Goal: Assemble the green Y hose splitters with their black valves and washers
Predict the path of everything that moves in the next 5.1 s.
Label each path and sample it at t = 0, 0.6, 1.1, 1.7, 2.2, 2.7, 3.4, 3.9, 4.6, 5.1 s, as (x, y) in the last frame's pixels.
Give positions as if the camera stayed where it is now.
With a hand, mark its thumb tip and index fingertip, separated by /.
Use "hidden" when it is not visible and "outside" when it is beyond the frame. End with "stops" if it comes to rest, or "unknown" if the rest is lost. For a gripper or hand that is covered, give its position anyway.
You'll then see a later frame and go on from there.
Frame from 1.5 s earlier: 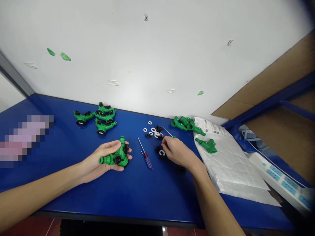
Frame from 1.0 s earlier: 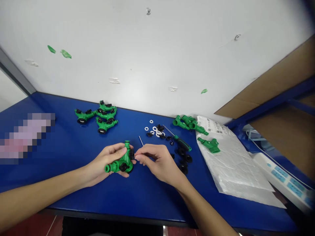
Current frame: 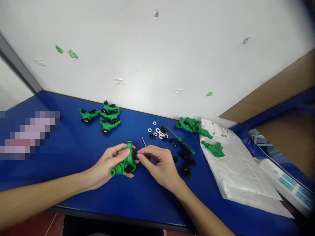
left hand: (133, 150)/(138, 148) (133, 150)/(137, 149) (136, 156)/(137, 151) stops

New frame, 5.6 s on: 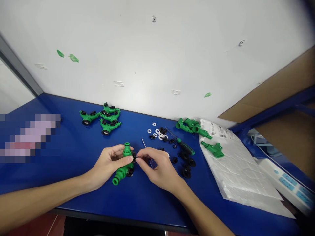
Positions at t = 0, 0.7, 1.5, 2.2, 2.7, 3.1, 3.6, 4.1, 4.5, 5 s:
green Y hose splitter with black valves: (125, 167) (126, 168) (119, 152) stops
red-handled screwdriver: (149, 157) (149, 157) (155, 146) (156, 145) (156, 146) (156, 147) (155, 147) (157, 148) (155, 149) (155, 146)
small metal screw: (136, 157) (136, 156) (128, 144) (130, 144) stops
left hand: (134, 156)/(135, 151) (135, 158)/(136, 154) (128, 144)/(128, 139) (129, 145)/(129, 141) stops
right hand: (138, 158)/(137, 160) (139, 156)/(139, 165) (154, 148)/(154, 151) (161, 145)/(156, 145) (159, 146)/(155, 144) (157, 147)/(159, 150) (162, 144)/(158, 144) (161, 145)/(160, 150) (160, 145)/(160, 153) (157, 148)/(157, 144)

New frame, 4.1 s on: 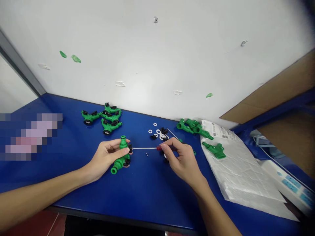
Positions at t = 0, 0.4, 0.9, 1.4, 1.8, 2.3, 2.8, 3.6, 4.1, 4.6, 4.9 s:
green Y hose splitter with black valves: (122, 157) (121, 154) (122, 154) (121, 155) (121, 155) (119, 150) (119, 150) (120, 153) stops
red-handled screwdriver: (158, 148) (157, 150) (157, 146) (156, 149) (146, 182) (160, 144) (152, 149) (156, 146) stops
small metal screw: (132, 148) (131, 146) (131, 147) (131, 147) (131, 146) (128, 142) (129, 142) (130, 145) stops
left hand: (131, 148)/(131, 143) (131, 146)/(130, 141) (131, 147)/(131, 142) (131, 148)/(131, 143) (131, 146)/(131, 142) (128, 142)/(128, 138) (128, 142)/(129, 138) (129, 144)/(130, 140) (130, 145)/(130, 141) stops
right hand: (162, 145)/(162, 151) (161, 145)/(161, 153) (158, 149)/(158, 144) (160, 146)/(160, 151) (145, 167)/(155, 164) (159, 147)/(157, 150) (157, 148)/(153, 148) (160, 146)/(156, 146) (158, 150)/(157, 148) stops

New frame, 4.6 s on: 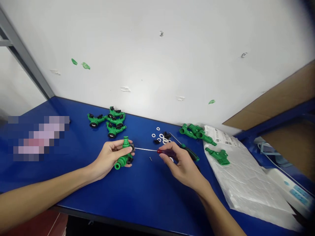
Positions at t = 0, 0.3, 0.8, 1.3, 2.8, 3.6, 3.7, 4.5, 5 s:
green Y hose splitter with black valves: (125, 155) (125, 157) (125, 157) (126, 159) (126, 159) (126, 156) (127, 153) (121, 142) (120, 136)
red-handled screwdriver: (158, 151) (159, 151) (159, 152) (160, 153) (161, 156) (161, 156) (164, 152) (169, 147) (194, 136)
left hand: (134, 148)/(134, 144) (134, 150)/(134, 146) (135, 150)/(134, 145) (136, 151)/(136, 146) (136, 152)/(137, 148) (134, 147)/(138, 144) (131, 145)/(137, 145) (123, 135)/(122, 133) (123, 143)/(123, 135)
right hand: (160, 153)/(159, 151) (161, 153)/(160, 150) (161, 156)/(160, 152) (163, 156)/(160, 153) (161, 159)/(161, 157) (159, 155)/(164, 167) (163, 151)/(168, 164) (167, 146)/(168, 156) (193, 135)/(190, 144)

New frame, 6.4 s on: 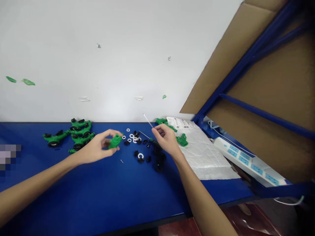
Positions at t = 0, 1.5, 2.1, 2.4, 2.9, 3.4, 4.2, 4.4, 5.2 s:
red-handled screwdriver: (155, 130) (120, 153) stops
green Y hose splitter: (114, 142) (92, 158) (98, 160) (100, 159) (102, 159) (102, 161) (101, 164) (101, 165) (97, 165)
white washer: hidden (111, 151) (106, 159) (108, 154) (103, 158) (104, 159) (104, 163) (105, 162) (100, 163)
left hand: (118, 149)/(118, 142) (95, 152)/(92, 150) (100, 154)/(99, 160) (102, 155)/(102, 151) (101, 152)/(104, 158) (102, 154)/(106, 160) (101, 155)/(104, 165) (101, 155)/(103, 165) (105, 167)/(110, 154)
right hand: (152, 129)/(153, 132) (111, 150)/(115, 150) (104, 159)/(108, 157) (107, 155)/(110, 153) (104, 160)/(104, 157) (103, 160)/(106, 155) (101, 162)/(105, 159) (101, 162)/(107, 159) (105, 160)/(104, 157)

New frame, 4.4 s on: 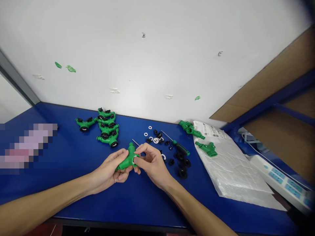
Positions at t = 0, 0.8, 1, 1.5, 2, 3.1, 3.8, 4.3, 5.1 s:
green Y hose splitter: (129, 159) (125, 158) (122, 155) (124, 157) (124, 156) (130, 174) (123, 195) (128, 173) (129, 162)
white washer: (136, 159) (127, 156) (124, 153) (126, 156) (125, 155) hidden hidden hidden hidden
black threaded ring: hidden hidden hidden hidden (161, 134) (132, 168) (131, 183) (134, 168) (141, 162)
left hand: (129, 149)/(131, 160) (132, 162)/(136, 150) (132, 158)/(133, 151) (133, 161)/(135, 155) (133, 158)/(133, 154) (138, 183)/(135, 185) (127, 203)/(130, 213) (138, 179)/(131, 183) (137, 166)/(139, 153)
right hand: (132, 158)/(136, 155) (136, 156)/(132, 152) (152, 140)/(148, 136) (150, 143)/(148, 140) (158, 138)/(158, 135) (136, 175)/(133, 173) (134, 191)/(122, 184) (131, 174)/(131, 164) (134, 162)/(142, 164)

